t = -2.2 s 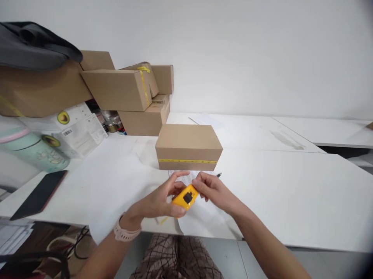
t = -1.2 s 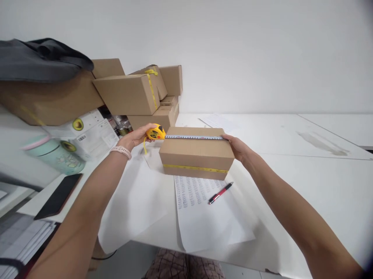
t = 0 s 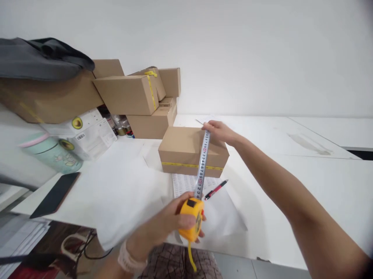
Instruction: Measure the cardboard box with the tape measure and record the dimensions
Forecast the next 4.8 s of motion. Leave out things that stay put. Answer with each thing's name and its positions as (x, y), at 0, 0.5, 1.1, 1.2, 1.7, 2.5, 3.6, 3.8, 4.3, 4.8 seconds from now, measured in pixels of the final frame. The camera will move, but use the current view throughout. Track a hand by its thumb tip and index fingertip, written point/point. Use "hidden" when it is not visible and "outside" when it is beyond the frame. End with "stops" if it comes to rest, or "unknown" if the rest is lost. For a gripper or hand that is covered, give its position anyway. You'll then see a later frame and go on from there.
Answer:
yellow tape measure: (191, 218) (196, 207) (193, 215) (185, 211) (161, 173) (138, 148) (181, 181) (199, 216) (202, 224) (205, 213)
cardboard box with yellow tape stripe: (194, 151) (194, 151) (194, 151) (194, 151) (192, 150) (173, 147) (193, 136) stops
left hand: (195, 216)/(198, 201) (191, 190)/(204, 194) (192, 203)/(200, 197) (188, 207)/(186, 188) (165, 167)/(165, 161) (138, 146)/(140, 141) (186, 180)/(181, 166) (207, 215)/(202, 200) (212, 223)/(205, 206) (216, 215)/(206, 198)

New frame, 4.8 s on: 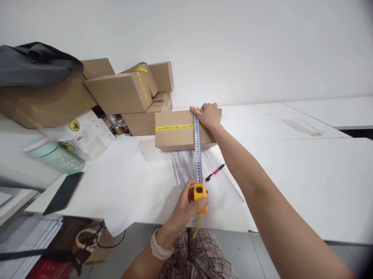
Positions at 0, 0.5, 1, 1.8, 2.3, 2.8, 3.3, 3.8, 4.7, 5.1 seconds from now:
yellow tape measure: (200, 198) (201, 162) (200, 163) (196, 201) (195, 203) (198, 204) stops
cardboard box with yellow tape stripe: (185, 130) (185, 130) (185, 131) (188, 146) (186, 138) stops
red and black pen: (214, 172) (214, 172) (214, 172) (214, 172) (216, 172) (216, 172) (240, 164) (225, 168) stops
left hand: (209, 197)/(201, 184) (207, 160)/(200, 149) (205, 160)/(200, 151) (202, 215)/(196, 189) (204, 221)/(200, 192) (205, 222)/(192, 181) (205, 222)/(197, 184) (205, 222)/(201, 189) stops
right hand: (192, 107)/(199, 114) (192, 107)/(200, 114) (194, 106)/(200, 114) (208, 125)/(207, 129) (224, 140)/(215, 147) (224, 167)/(217, 165) (224, 163)/(227, 165) (208, 168)/(214, 169) (209, 168)/(216, 173) (208, 169)/(216, 174)

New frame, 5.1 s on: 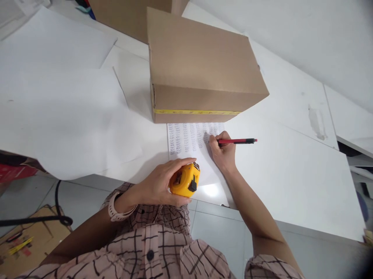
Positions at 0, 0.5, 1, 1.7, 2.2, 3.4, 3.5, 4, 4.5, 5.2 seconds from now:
red and black pen: (233, 141) (233, 140) (234, 140) (234, 140) (235, 139) (235, 138) (235, 138) (235, 138) (236, 138) (242, 143)
right hand: (210, 136)/(217, 145) (211, 136)/(218, 144) (212, 136)/(217, 144) (213, 136)/(219, 144) (214, 135)/(219, 143) (213, 135)/(218, 143) (213, 135)/(218, 143) (213, 135)/(219, 143) (215, 134)/(219, 143) (221, 134)/(223, 141)

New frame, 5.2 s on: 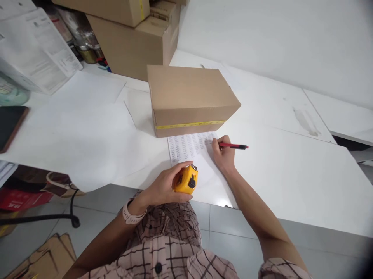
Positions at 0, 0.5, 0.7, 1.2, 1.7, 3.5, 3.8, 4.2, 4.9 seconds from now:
yellow tape measure: (186, 179) (190, 186) (188, 186) (146, 99) (120, 80) (219, 143) (214, 145) (145, 138) (181, 131)
cardboard box with yellow tape stripe: (190, 99) (190, 99) (190, 99) (190, 99) (190, 99) (190, 99) (190, 99) (191, 107) (192, 87)
red and black pen: (231, 146) (213, 158) stops
left hand: (191, 199)/(192, 164) (194, 205)/(195, 164) (191, 207)/(188, 154) (152, 97)/(151, 79) (122, 62)/(133, 74) (238, 129)/(228, 137) (237, 139)/(221, 140) (157, 136)/(146, 125) (198, 136)/(183, 119)
right hand: (214, 141)/(217, 147) (202, 168)/(198, 173) (194, 172)/(197, 179) (253, 57)/(243, 83) (222, 80)/(222, 87) unknown

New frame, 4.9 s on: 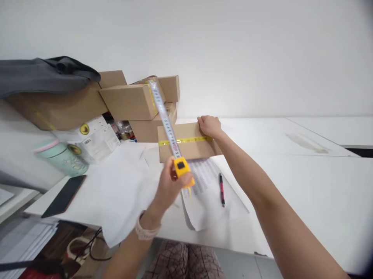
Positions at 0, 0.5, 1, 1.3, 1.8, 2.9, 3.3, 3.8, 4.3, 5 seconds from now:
yellow tape measure: (183, 170) (196, 189) (197, 192) (191, 215) (192, 224) (194, 227) (195, 211) (203, 205) (208, 217) (196, 206)
cardboard box with yellow tape stripe: (189, 142) (187, 140) (187, 139) (186, 141) (187, 161) (192, 158) (198, 160) (190, 147) stops
red and black pen: (221, 189) (221, 189) (221, 189) (221, 189) (221, 189) (215, 192) (230, 194) (233, 193) (225, 180) (231, 183)
left hand: (193, 172)/(184, 163) (202, 187)/(199, 181) (204, 191)/(199, 186) (200, 225)/(195, 204) (200, 241)/(196, 214) (200, 248)/(192, 199) (203, 225)/(198, 196) (208, 211)/(205, 185) (211, 222)/(211, 208) (222, 236)/(222, 203)
right hand: (200, 118)/(199, 126) (192, 114)/(197, 128) (189, 116)/(197, 127) (191, 114)/(196, 124) (215, 140)/(201, 148) (214, 190)/(218, 188) (234, 199)/(229, 199) (236, 197)/(232, 198) (226, 173)/(225, 181) (215, 180)/(221, 186)

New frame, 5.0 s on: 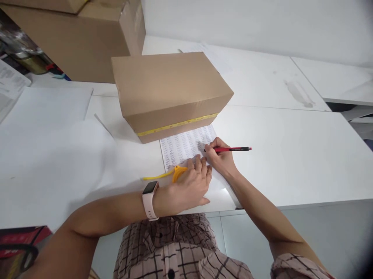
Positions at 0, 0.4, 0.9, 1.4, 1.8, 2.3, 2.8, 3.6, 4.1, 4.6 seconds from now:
yellow tape measure: (181, 174) (181, 173) (181, 174) (181, 173) (181, 173) (181, 173) (181, 173) (180, 171) (187, 176) (197, 175)
red and black pen: (228, 150) (225, 149) (225, 149) (225, 148) (227, 148) (227, 147) (228, 146) (230, 152) (200, 159) (200, 159)
right hand: (205, 145)/(212, 152) (204, 145)/(211, 153) (204, 146)/(211, 153) (204, 146)/(211, 153) (206, 145)/(212, 153) (206, 146)/(213, 153) (207, 145)/(214, 152) (216, 144)/(215, 142) (223, 144)/(215, 140) (223, 158)/(222, 168)

